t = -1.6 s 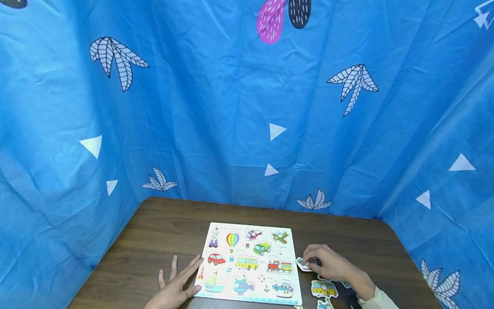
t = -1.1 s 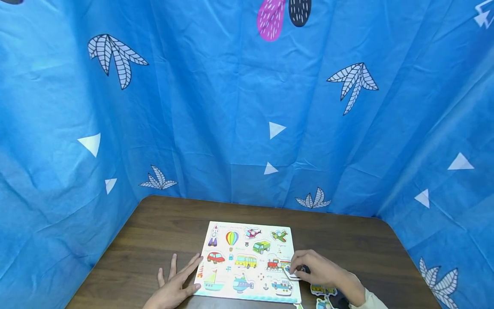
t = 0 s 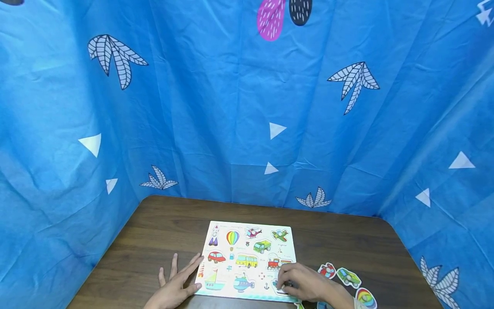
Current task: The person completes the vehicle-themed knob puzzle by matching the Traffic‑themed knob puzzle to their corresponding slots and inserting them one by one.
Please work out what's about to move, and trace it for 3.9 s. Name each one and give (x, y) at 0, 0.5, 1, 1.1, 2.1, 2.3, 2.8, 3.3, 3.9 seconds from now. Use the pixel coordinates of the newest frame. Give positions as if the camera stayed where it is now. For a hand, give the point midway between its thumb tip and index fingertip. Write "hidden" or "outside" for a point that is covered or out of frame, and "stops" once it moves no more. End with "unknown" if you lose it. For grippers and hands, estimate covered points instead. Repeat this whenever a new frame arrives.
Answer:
right hand: (278, 295) (279, 295) (290, 296) (294, 302) outside outside outside outside outside

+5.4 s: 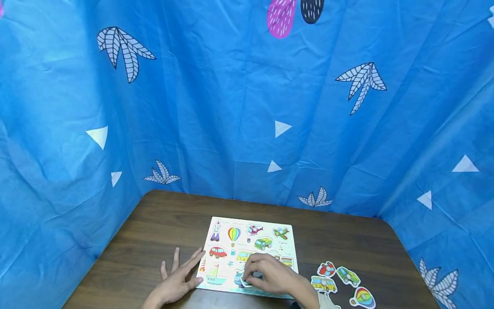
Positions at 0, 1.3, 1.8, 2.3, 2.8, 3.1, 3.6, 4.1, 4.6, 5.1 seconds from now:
sailboat puzzle piece: (246, 282) (218, 275) stops
right hand: (243, 286) (213, 280) (209, 282) (206, 282) (206, 280) (216, 270) (246, 258) (282, 257) (315, 262) (340, 275)

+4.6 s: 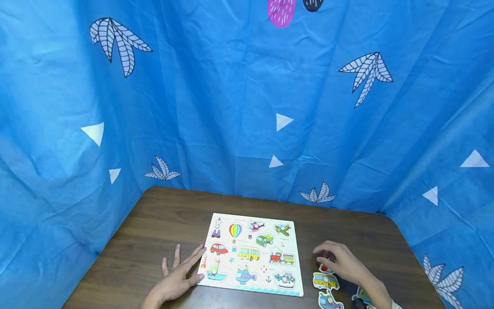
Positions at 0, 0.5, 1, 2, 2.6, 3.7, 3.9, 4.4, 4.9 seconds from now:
green truck puzzle piece: (350, 273) (350, 273) (351, 272) (341, 262) (314, 249) (273, 238) (266, 240) stops
right hand: (316, 259) (342, 272) (347, 279) (339, 268) (312, 253) (270, 242) (264, 244) (260, 244) (260, 244)

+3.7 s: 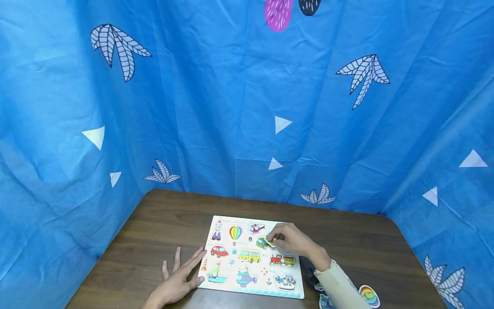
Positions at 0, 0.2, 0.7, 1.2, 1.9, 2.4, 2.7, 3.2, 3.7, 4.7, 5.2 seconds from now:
red car puzzle piece: (329, 267) (329, 267) (329, 267) (329, 267) (329, 267) (329, 267) (329, 267) (329, 267) (329, 267) (314, 251) (298, 246)
right hand: (270, 244) (265, 246) (261, 246) (261, 246) (261, 245) (287, 245) (305, 249) (326, 264) (329, 272) (313, 257) (294, 248)

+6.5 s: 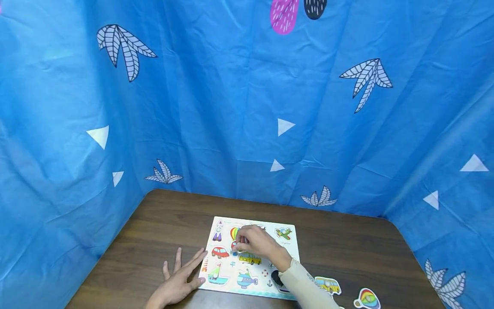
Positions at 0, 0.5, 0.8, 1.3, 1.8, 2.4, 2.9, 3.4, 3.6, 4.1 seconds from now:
red car puzzle piece: (237, 246) (221, 251) stops
right hand: (234, 251) (217, 255) (215, 256) (217, 255) (216, 255) (216, 254) (217, 252) (239, 253) (253, 254) (282, 256)

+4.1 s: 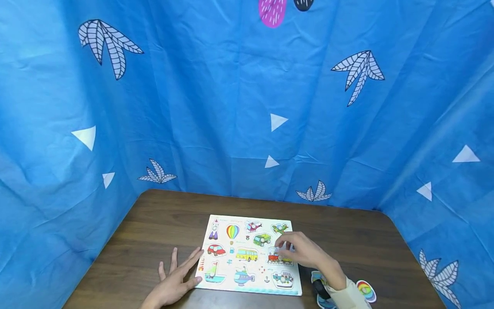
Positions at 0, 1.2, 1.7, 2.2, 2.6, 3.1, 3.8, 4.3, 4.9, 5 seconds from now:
blue submarine puzzle piece: (327, 299) (327, 299) (326, 300) (325, 300) (321, 300) (309, 291) (279, 279) (259, 274) (242, 276) (242, 276)
right hand: (278, 253) (330, 303) outside outside (324, 308) (307, 297) (278, 285) (257, 279) (240, 279) (239, 279)

